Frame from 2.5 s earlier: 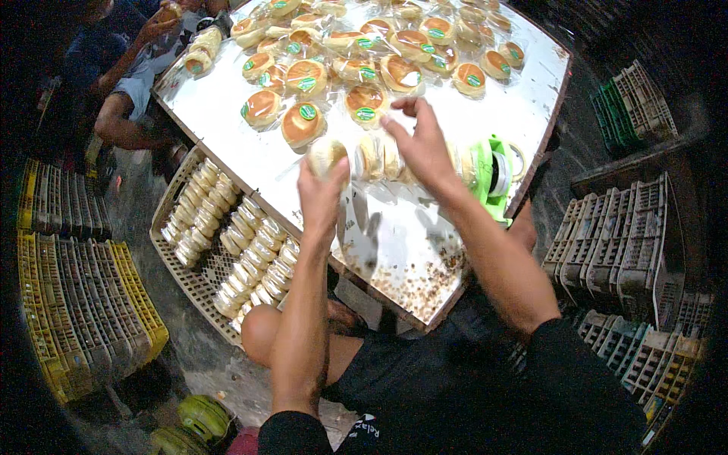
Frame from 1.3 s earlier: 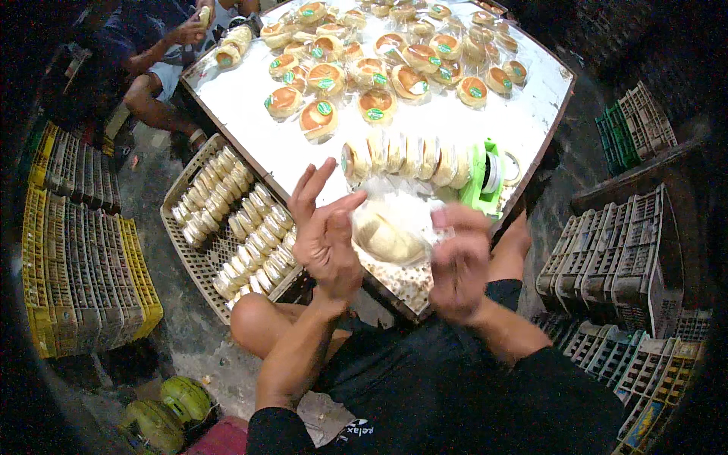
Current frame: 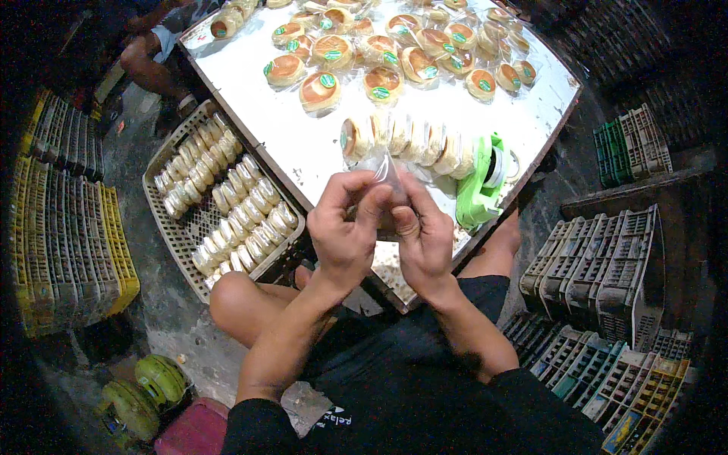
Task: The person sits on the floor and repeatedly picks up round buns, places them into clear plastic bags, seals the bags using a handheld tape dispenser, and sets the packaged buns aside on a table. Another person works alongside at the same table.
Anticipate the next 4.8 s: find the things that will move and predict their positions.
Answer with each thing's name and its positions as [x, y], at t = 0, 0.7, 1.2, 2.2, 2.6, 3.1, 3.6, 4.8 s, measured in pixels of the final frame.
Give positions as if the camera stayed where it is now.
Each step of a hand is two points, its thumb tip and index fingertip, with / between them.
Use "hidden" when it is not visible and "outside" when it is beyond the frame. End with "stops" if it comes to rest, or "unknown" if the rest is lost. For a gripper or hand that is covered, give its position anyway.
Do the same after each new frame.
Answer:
bagged round bun: [384, 205] [398, 228] [406, 214] [374, 213] [335, 145] stops
bagged round bun: [419, 66] [419, 66] [419, 66] [419, 66] [416, 66] [355, 79] [401, 203] [383, 227]
left hand: [383, 181]/[377, 178] [399, 203]/[389, 173] [391, 182]/[373, 178] [362, 167]/[340, 148] [332, 125]/[322, 128] [313, 104]/[317, 106] [389, 210]/[365, 205] [387, 180]/[381, 180]
right hand: [390, 210]/[393, 177] [413, 212]/[419, 201] [494, 200]/[510, 192] [385, 208]/[384, 196] [382, 71]/[394, 55] [343, 88]/[378, 49] [460, 207]/[466, 203] [458, 174]/[442, 171]

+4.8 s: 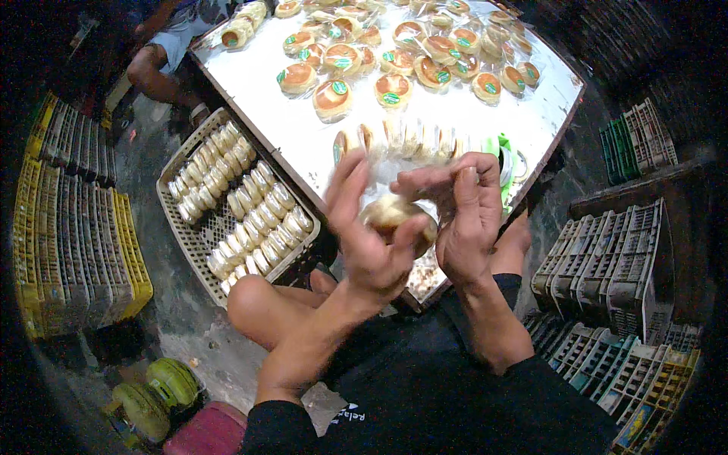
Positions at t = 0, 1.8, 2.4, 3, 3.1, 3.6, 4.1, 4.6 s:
bagged round bun: [397, 224] [407, 203] [394, 215] [374, 213] [377, 225] [327, 158] [334, 155] [334, 155]
gray perforated plastic crate: [639, 264] [639, 264] [639, 264] [639, 264] [639, 264] [639, 264] [652, 262] [637, 213]
left hand: [401, 177]/[395, 178] [386, 177]/[366, 178] [377, 181]/[359, 177] [371, 190]/[354, 179] [364, 184]/[345, 168] [321, 146]/[299, 146] [303, 136]/[290, 133] [322, 141]/[309, 131]
right hand: [467, 169]/[452, 167] [496, 192]/[500, 198] [443, 216]/[440, 220] [384, 204]/[384, 190] [381, 205]/[374, 192] [614, 194]/[633, 192] [626, 217]/[635, 222] [596, 108]/[590, 117]

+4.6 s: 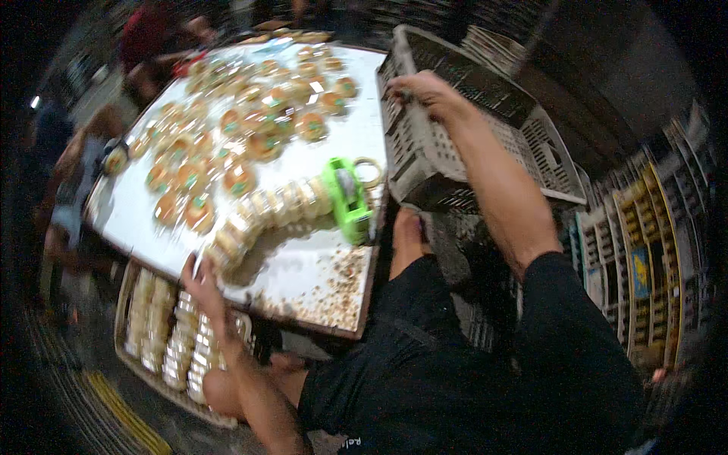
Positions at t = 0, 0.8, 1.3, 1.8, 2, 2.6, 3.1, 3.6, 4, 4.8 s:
bagged round bun: [237, 177] [237, 177] [237, 177] [237, 177] [237, 177] [237, 177] [237, 177] [231, 230] [280, 265] [265, 296]
gray perforated plastic crate: [478, 131] [119, 335] [162, 394] [166, 361] [169, 363] [160, 348] stops
left hand: [199, 260]/[188, 257] [285, 298]/[274, 290] [355, 330]/[359, 320] [365, 338]/[365, 327] [369, 350]/[369, 342] [364, 360]/[353, 345] [215, 243]/[195, 247] [186, 219]/[199, 224] [241, 243]/[244, 244] [198, 269]/[210, 269]
right hand: [384, 83]/[386, 93] [209, 411]/[184, 398] [237, 420]/[228, 422] [239, 386]/[234, 388] [243, 389]/[237, 392] [210, 333]/[207, 317] [243, 177]/[260, 163] [227, 210]/[239, 179] [283, 225]/[279, 221] [257, 231]/[252, 231]

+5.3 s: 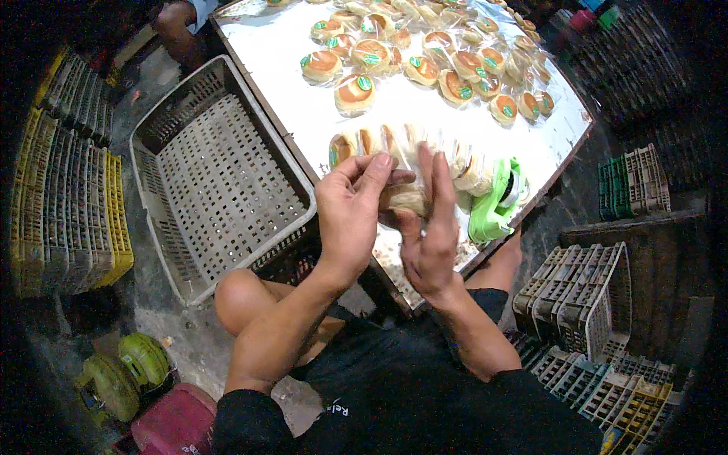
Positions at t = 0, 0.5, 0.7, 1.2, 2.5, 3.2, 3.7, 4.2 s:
bagged round bun: [403, 198] [404, 242] [401, 241] [429, 220] [378, 167] hidden hidden hidden
stack of bagged buns: [378, 143] [378, 143] [378, 143] [378, 143] hidden [336, 133] [266, 210] [249, 210]
left hand: [384, 158]/[392, 162] [404, 183]/[371, 144] [409, 191]/[379, 153] [422, 189]/[410, 187] [380, 163]/[372, 146] [319, 167]/[314, 116] [270, 221]/[251, 183] [363, 119]/[344, 90]
right hand: [414, 192]/[433, 156] [414, 204]/[417, 185] [415, 211]/[419, 199] [476, 203]/[481, 192] [402, 179]/[418, 158] [362, 139]/[342, 105] [286, 205]/[269, 181] [399, 222]/[415, 185]

